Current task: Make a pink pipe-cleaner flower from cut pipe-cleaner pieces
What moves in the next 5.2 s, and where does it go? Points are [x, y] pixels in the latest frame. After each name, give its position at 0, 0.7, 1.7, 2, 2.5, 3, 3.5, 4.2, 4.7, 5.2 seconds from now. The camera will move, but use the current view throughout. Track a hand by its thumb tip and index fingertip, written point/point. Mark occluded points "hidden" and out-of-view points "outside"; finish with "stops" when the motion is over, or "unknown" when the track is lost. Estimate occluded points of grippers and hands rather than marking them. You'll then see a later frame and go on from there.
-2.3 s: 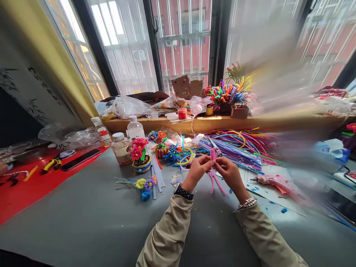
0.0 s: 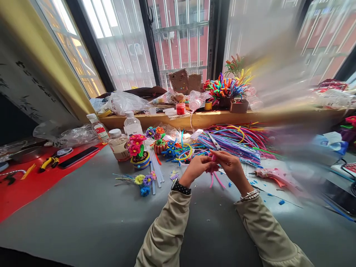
folded pink pipe-cleaner bundle: [214, 158] [213, 160] [200, 151] [206, 155] [209, 157] [202, 152] [195, 149] stops
pink pipe-cleaner piece: [212, 179] [212, 179] [217, 155] [220, 155] [219, 156] [226, 147] [213, 149] [211, 152] [210, 151] [210, 155]
left hand: [220, 164]/[219, 167] [220, 162]/[218, 170] [208, 152]/[207, 153] [219, 161]/[213, 161] [220, 162]/[216, 162] [214, 158]/[209, 155] [206, 151]/[202, 150] stops
right hand: [216, 158]/[209, 151] [216, 158]/[210, 155] [216, 156]/[217, 158] [222, 152]/[221, 152] [224, 151]/[224, 150] [226, 150]/[227, 146] [222, 154]/[216, 147] [220, 156]/[214, 151] [214, 160]/[212, 149] [216, 158]/[212, 155]

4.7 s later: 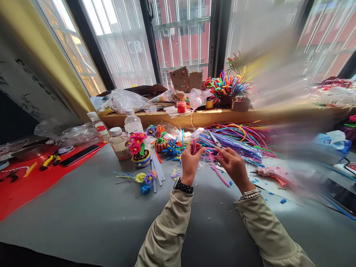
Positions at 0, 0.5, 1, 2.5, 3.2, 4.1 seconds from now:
folded pink pipe-cleaner bundle: [194, 147] [195, 147] [197, 147] [206, 153] [207, 155] [214, 156]
left hand: [206, 148]/[201, 146] [206, 149]/[202, 147] [208, 150]/[205, 145] [218, 160]/[213, 156] [214, 157]/[213, 152] [220, 162]/[218, 163]
right hand: [215, 158]/[213, 147] [217, 156]/[213, 153] [217, 157]/[214, 155] [218, 155]/[215, 155] [217, 155]/[214, 156] [218, 155]/[213, 149]

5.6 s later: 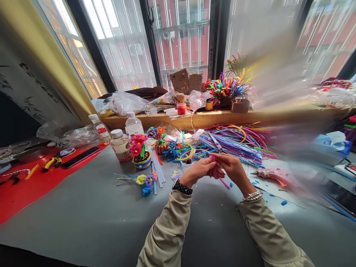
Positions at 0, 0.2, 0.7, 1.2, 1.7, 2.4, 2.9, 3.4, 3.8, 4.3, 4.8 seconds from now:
folded pink pipe-cleaner bundle: [212, 159] [204, 150] [197, 147] [199, 148] [200, 149] [188, 146] [202, 149] [208, 151] [211, 155] stops
pink pipe-cleaner piece: [224, 182] [224, 182] [215, 169] [215, 165] [213, 160] [209, 152] [211, 156] [216, 155] hidden hidden hidden
left hand: [221, 162]/[221, 168] [211, 150]/[212, 156] [203, 146]/[206, 149] [210, 149]/[207, 152] [209, 150]/[207, 155] [197, 144]/[196, 148] [211, 150]/[210, 154] [214, 152]/[216, 157] [217, 156]/[217, 162] [219, 158]/[218, 167] [219, 158]/[217, 171]
right hand: [216, 158]/[209, 154] [217, 156]/[213, 156] [218, 171]/[219, 174] [212, 164]/[214, 165] [213, 163]/[213, 165] [225, 155]/[226, 157] [213, 158]/[211, 161] [217, 157]/[214, 156] [218, 157]/[214, 158] [217, 157]/[215, 158] [212, 159]/[210, 153]

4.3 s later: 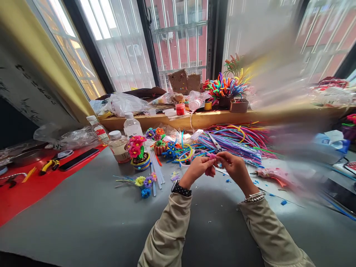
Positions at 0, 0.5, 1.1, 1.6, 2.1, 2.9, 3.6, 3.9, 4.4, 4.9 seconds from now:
folded pink pipe-cleaner bundle: [212, 157] [212, 157] [217, 159] [217, 160] [219, 160] [221, 158] [220, 159] [218, 162] [219, 166] [213, 155]
left hand: [219, 158]/[218, 167] [219, 158]/[216, 170] [221, 163]/[222, 171] [223, 164]/[222, 172] [221, 171]/[223, 170] [220, 165]/[219, 168] [220, 165]/[218, 170] [217, 157]/[212, 153] [227, 166]/[225, 175] [218, 156]/[214, 164]
right hand: [217, 157]/[215, 158] [212, 158]/[209, 153] [218, 154]/[214, 154] [217, 154]/[215, 160] [225, 150]/[220, 156] [229, 148]/[223, 153] [228, 149]/[223, 154] [222, 152]/[220, 157] [216, 158]/[214, 165] [219, 157]/[216, 154]

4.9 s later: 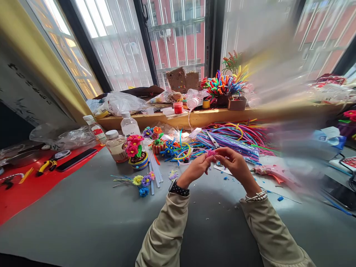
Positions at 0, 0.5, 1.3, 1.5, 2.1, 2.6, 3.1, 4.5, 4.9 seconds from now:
left hand: [216, 156]/[212, 164] [214, 155]/[215, 164] [210, 151]/[212, 160] [211, 151]/[217, 155] [210, 155]/[214, 158] [211, 154]/[211, 159] [210, 154]/[212, 161] [209, 155]/[210, 164] [212, 159]/[213, 170]
right hand: [216, 157]/[214, 154] [215, 156]/[212, 157] [214, 156]/[213, 155] [214, 156]/[214, 156] [211, 161]/[211, 162] [214, 155]/[212, 160] [214, 158]/[208, 151] [213, 160]/[204, 154] [214, 163]/[205, 156]

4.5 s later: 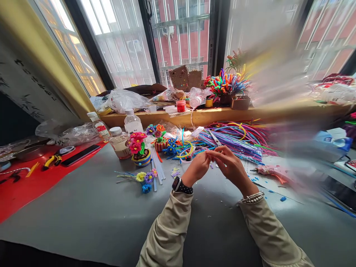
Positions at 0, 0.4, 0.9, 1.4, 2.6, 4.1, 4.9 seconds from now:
left hand: [211, 153]/[213, 162] [214, 157]/[215, 168] [216, 161]/[215, 168] [215, 157]/[215, 162] [216, 155]/[217, 161] [214, 152]/[218, 154] [213, 151]/[214, 159]
right hand: [216, 158]/[207, 152] [216, 161]/[208, 153] [216, 162]/[215, 160] [216, 159]/[216, 159] [220, 155]/[217, 154] stops

